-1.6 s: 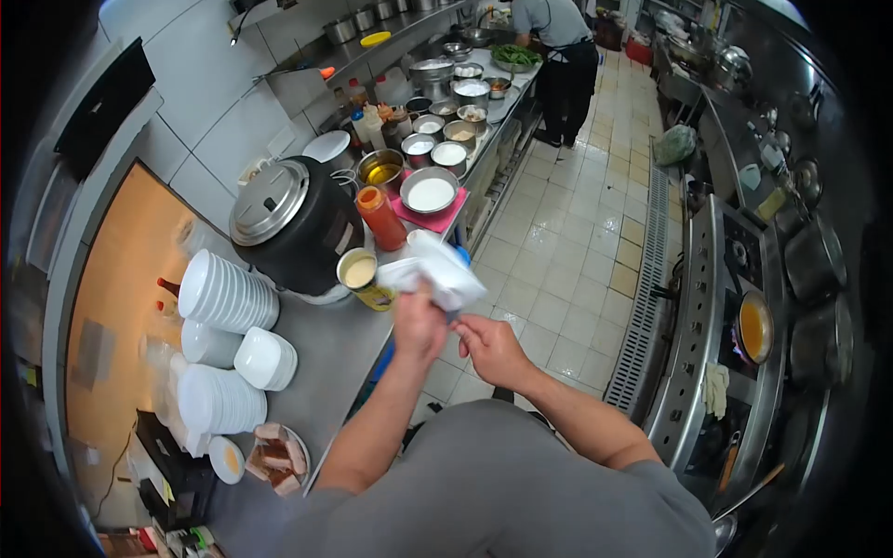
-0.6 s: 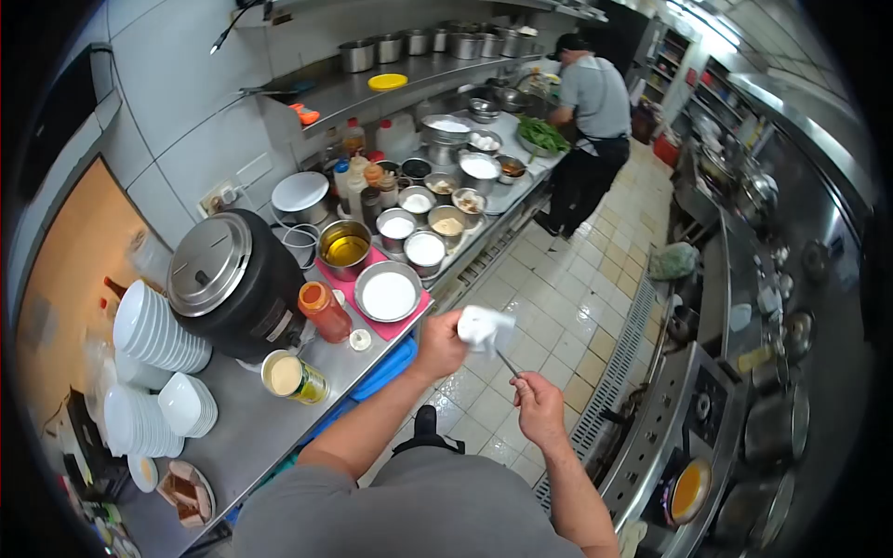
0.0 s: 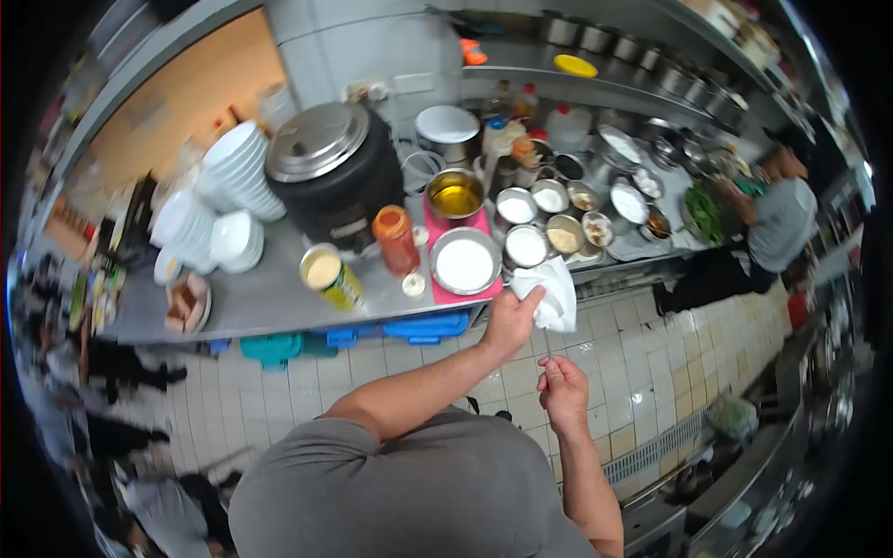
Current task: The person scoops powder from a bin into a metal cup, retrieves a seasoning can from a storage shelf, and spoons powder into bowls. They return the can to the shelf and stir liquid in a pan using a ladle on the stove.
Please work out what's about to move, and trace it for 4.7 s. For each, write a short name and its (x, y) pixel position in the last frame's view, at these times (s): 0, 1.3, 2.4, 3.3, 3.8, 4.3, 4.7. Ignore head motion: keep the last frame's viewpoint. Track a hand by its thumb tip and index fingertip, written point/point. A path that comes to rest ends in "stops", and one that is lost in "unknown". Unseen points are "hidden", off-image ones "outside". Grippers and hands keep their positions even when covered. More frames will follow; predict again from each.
white paper towel: (550, 293) (584, 363) (606, 372) (632, 307) (647, 237) (628, 206) hidden
metal spoon: (547, 346) (555, 344) hidden (642, 273) (627, 219) (612, 210) (595, 225)
yellow and green seasoning can: (332, 278) (332, 278) (332, 278) (326, 273) (414, 304) (581, 252) (577, 245)
left hand: (544, 294)/(553, 303) (578, 362)/(583, 357) (513, 383)/(491, 364) (356, 257)/(313, 279) (446, 294)/(399, 300) (600, 262)/(571, 240) (593, 259)/(565, 232)
right hand: (550, 357)/(538, 359) (575, 381)/(566, 388) (612, 356)/(604, 355) (638, 290)/(633, 293) (646, 224)/(641, 224) (625, 200)/(620, 199) (600, 218)/(597, 220)

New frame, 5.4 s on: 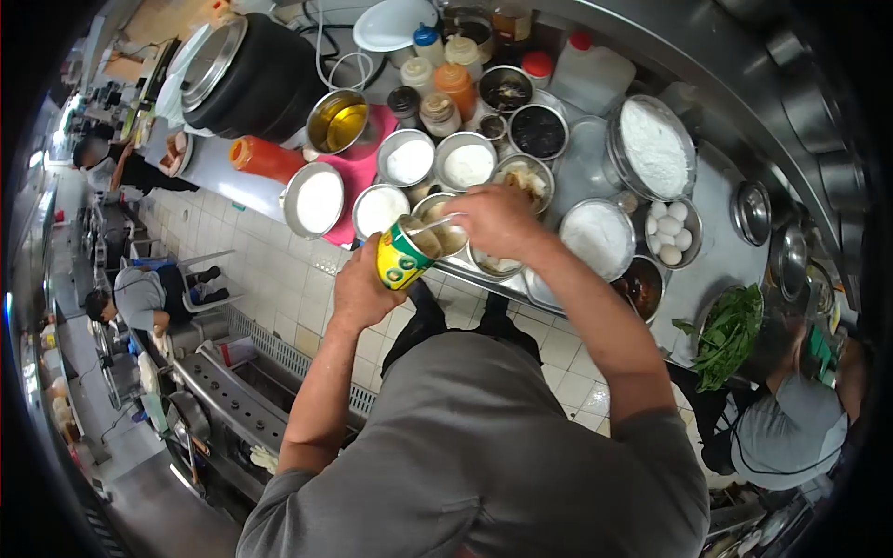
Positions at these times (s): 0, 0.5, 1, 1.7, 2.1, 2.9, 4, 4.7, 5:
metal spoon: (433, 225) (450, 218) (444, 240) (455, 221) (437, 245) (439, 229) (460, 228) (452, 235) (449, 238)
yellow and green seasoning can: (406, 252) (414, 250) (416, 249) (414, 251) (417, 252) (422, 253) (424, 255) stops
right hand: (459, 219)/(455, 215) (474, 211)/(472, 209) (477, 232)/(464, 230) (476, 216)/(475, 216) (463, 240)/(453, 239) (464, 227)/(461, 224) (488, 219)/(481, 219) (454, 253)/(450, 250) (477, 233)/(466, 231)

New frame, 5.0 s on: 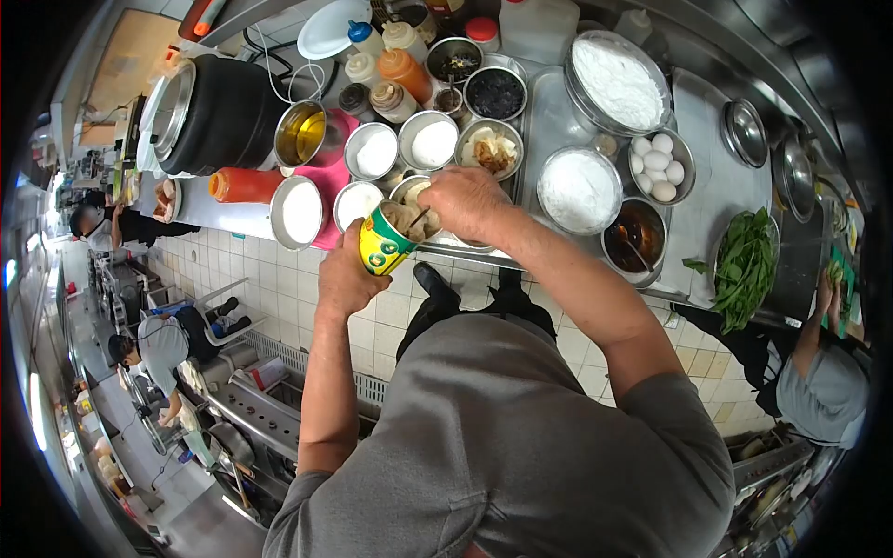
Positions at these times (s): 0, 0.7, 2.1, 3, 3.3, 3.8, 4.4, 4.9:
metal spoon: (419, 218) (402, 215) (423, 224) (413, 226) (425, 210) (426, 206) (427, 201) (438, 203)
left hand: (386, 276)/(362, 217) (384, 277)/(359, 220) (384, 277)/(359, 218) (385, 276)/(359, 218) (384, 277)/(357, 220) (385, 278)/(360, 221) (381, 278)/(354, 219) (382, 286)/(350, 233)
right hand: (445, 207)/(434, 207) (428, 206)/(427, 202) (447, 209)/(440, 210) (436, 216)/(430, 215) (451, 195)/(446, 197) (402, 226)/(401, 220) (455, 190)/(447, 186) (460, 185)/(454, 185)

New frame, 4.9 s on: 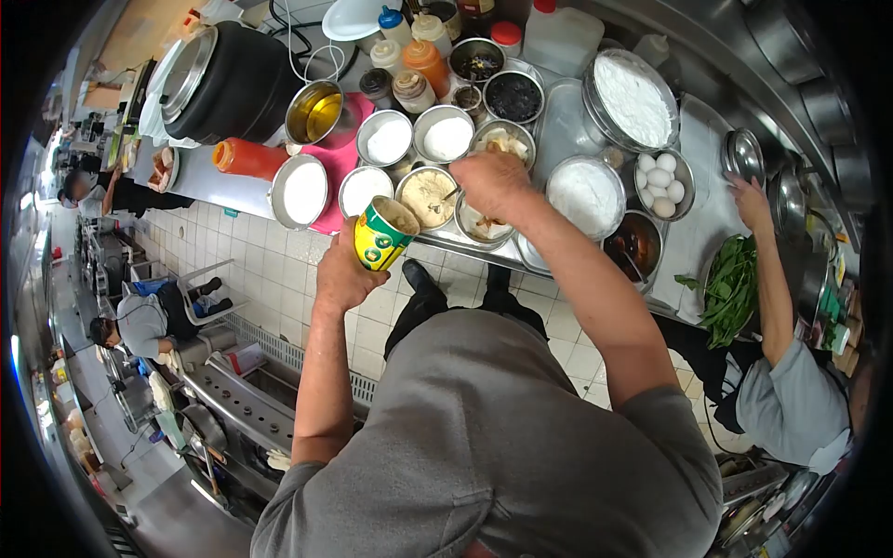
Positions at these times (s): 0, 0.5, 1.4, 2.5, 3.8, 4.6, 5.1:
metal spoon: (451, 194) (440, 187) (418, 196) (422, 206) (440, 186) (443, 192) (451, 186)
left hand: (384, 272)/(357, 215) (385, 275)/(357, 219) (381, 266)/(362, 205) (385, 262)/(367, 199) (384, 263)/(364, 205) (380, 259)/(367, 197) (379, 265)/(355, 207)
right hand: (474, 179)/(468, 179) (471, 172)/(466, 171) (441, 185)/(440, 184) (447, 196)/(444, 194) (476, 180)/(466, 176) (474, 190)/(471, 188) (485, 178)/(484, 178)

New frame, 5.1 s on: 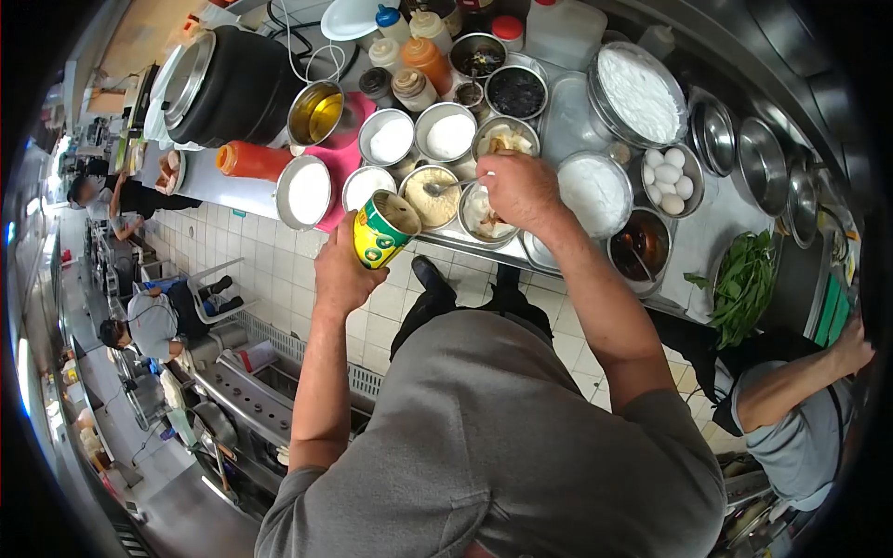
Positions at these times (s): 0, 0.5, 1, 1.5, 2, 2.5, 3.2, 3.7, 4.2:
metal spoon: (452, 186) (441, 186) (435, 195) (429, 205) (443, 188) (443, 202) hidden hidden hidden
yellow and green seasoning can: (384, 230) (369, 262) (397, 242) (392, 231) (386, 234) (357, 258) (252, 289) (210, 290) (221, 359)
yellow plastic lid: hidden hidden hidden hidden hidden hidden outside (319, 76) (147, 332)
left hand: (382, 266)/(356, 209) (398, 280)/(352, 240) (397, 270)/(369, 216) (389, 270)/(361, 210) (382, 273)/(353, 217) (373, 287)/(332, 240) (282, 301)/(260, 281) (225, 293)/(210, 283) (234, 376)/(216, 345)
right hand: (487, 178)/(485, 177) (481, 176)/(480, 173) (418, 227)/(413, 227) (454, 191)/(456, 195) (473, 176)/(470, 177) (473, 203)/(450, 173) outside (323, 80)/(336, 61) (160, 343)/(158, 336)

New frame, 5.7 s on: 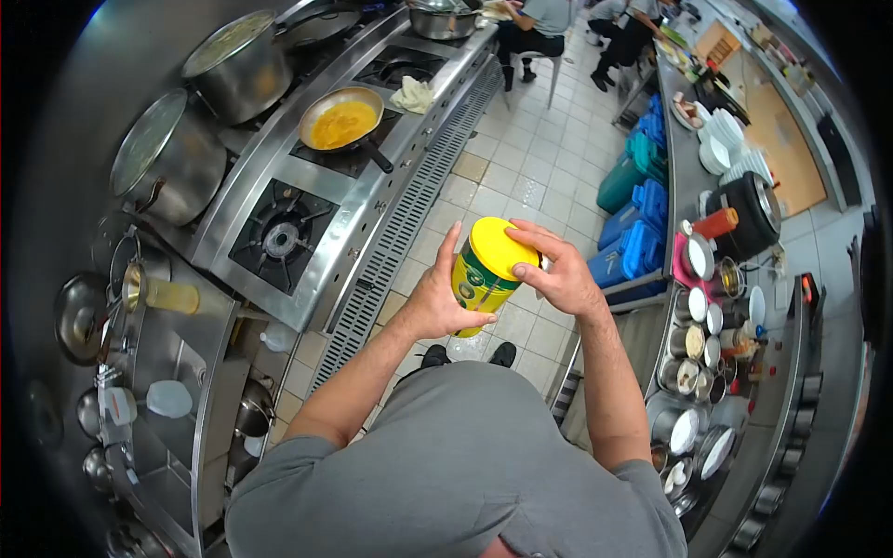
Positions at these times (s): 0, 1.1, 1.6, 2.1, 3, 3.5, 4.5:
yellow and green seasoning can: (487, 275) (747, 471) outside hidden hidden hidden hidden
yellow plastic lid: (502, 247) (769, 463) hidden hidden hidden hidden hidden
left hand: (490, 317)/(458, 222) (715, 487)/(784, 441) unknown
right hand: (515, 265)/(511, 227) (736, 469)/(770, 470) unknown

